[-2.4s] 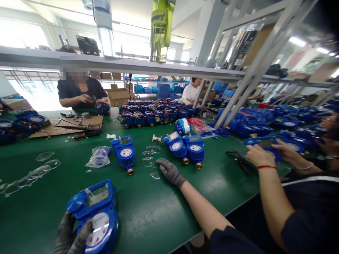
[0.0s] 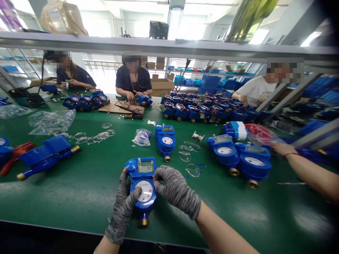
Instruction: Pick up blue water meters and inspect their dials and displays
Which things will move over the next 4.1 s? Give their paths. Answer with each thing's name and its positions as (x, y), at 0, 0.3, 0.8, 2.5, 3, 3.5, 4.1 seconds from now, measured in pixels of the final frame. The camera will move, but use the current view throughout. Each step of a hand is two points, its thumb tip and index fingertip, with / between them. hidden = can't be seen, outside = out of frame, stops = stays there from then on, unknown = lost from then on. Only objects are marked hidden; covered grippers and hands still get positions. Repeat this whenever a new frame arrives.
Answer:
left hand: (138, 184)/(127, 169) (140, 184)/(127, 170) (140, 183)/(125, 168) (141, 189)/(127, 170) (137, 182)/(130, 165) (149, 197)/(131, 175) (142, 195)/(131, 177)
right hand: (156, 181)/(156, 181) (155, 193)/(156, 188) (202, 171)/(201, 166) (132, 194)/(134, 186) (151, 185)/(148, 176) (203, 169)/(202, 169) (204, 171)/(203, 172)

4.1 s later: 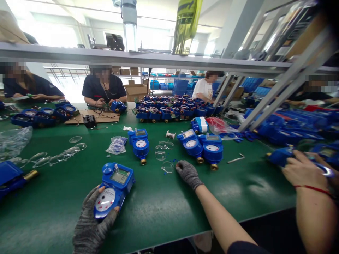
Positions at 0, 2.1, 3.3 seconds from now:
blue water meter with white dial and LCD: (113, 189) (116, 189) (107, 185)
left hand: (114, 206)/(102, 190) (117, 205)/(105, 190) (93, 183)/(93, 173)
right hand: (177, 166)/(177, 167) (210, 158)/(203, 155) (155, 184)/(155, 184)

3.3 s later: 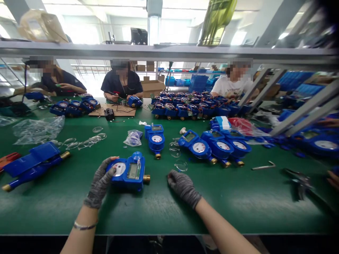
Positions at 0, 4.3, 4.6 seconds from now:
blue water meter with white dial and LCD: (127, 173) (62, 164) (62, 164)
blue water meter with white dial and LCD: (156, 137) (144, 182) (145, 184)
left hand: (116, 168)/(115, 160) (146, 177)/(135, 167) (144, 178)/(135, 167)
right hand: (170, 179)/(170, 179) (194, 158)/(192, 157) (193, 178)/(190, 177)

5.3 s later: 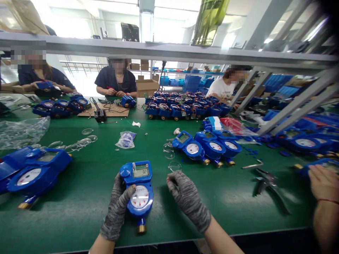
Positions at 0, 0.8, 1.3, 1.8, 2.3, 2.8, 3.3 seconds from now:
left hand: (132, 184)/(126, 171) (132, 184)/(125, 172) (135, 183)/(127, 171) (136, 183)/(126, 171) (135, 186)/(124, 172) (133, 196)/(121, 177) (132, 197)/(121, 176)
right hand: (171, 179)/(169, 179) (152, 190)/(150, 188) (169, 176)/(164, 172) unknown

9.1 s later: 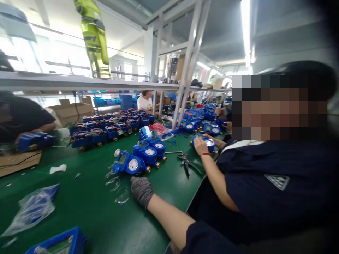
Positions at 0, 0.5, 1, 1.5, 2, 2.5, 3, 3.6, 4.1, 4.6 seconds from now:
right hand: (136, 182)/(134, 183) (136, 192)/(137, 188) (108, 216)/(108, 216) outside outside outside (123, 180)/(123, 177) (119, 191)/(121, 190) unknown

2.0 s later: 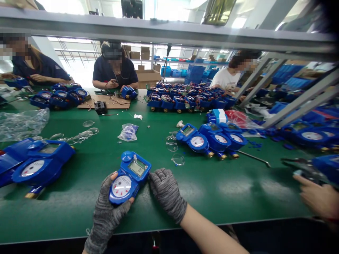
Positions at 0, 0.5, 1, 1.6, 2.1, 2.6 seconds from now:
blue water meter with white dial and LCD: (129, 179) (129, 179) (129, 177) (131, 181) (136, 178) (136, 183)
left hand: (128, 196)/(114, 176) (129, 197)/(116, 177) (126, 188)/(112, 168) (118, 177)/(110, 168) (123, 169)/(121, 161) (127, 164)/(127, 157)
right hand: (153, 179)/(150, 176) (148, 174)/(146, 171) (185, 149)/(183, 146) (180, 155)/(180, 155) unknown

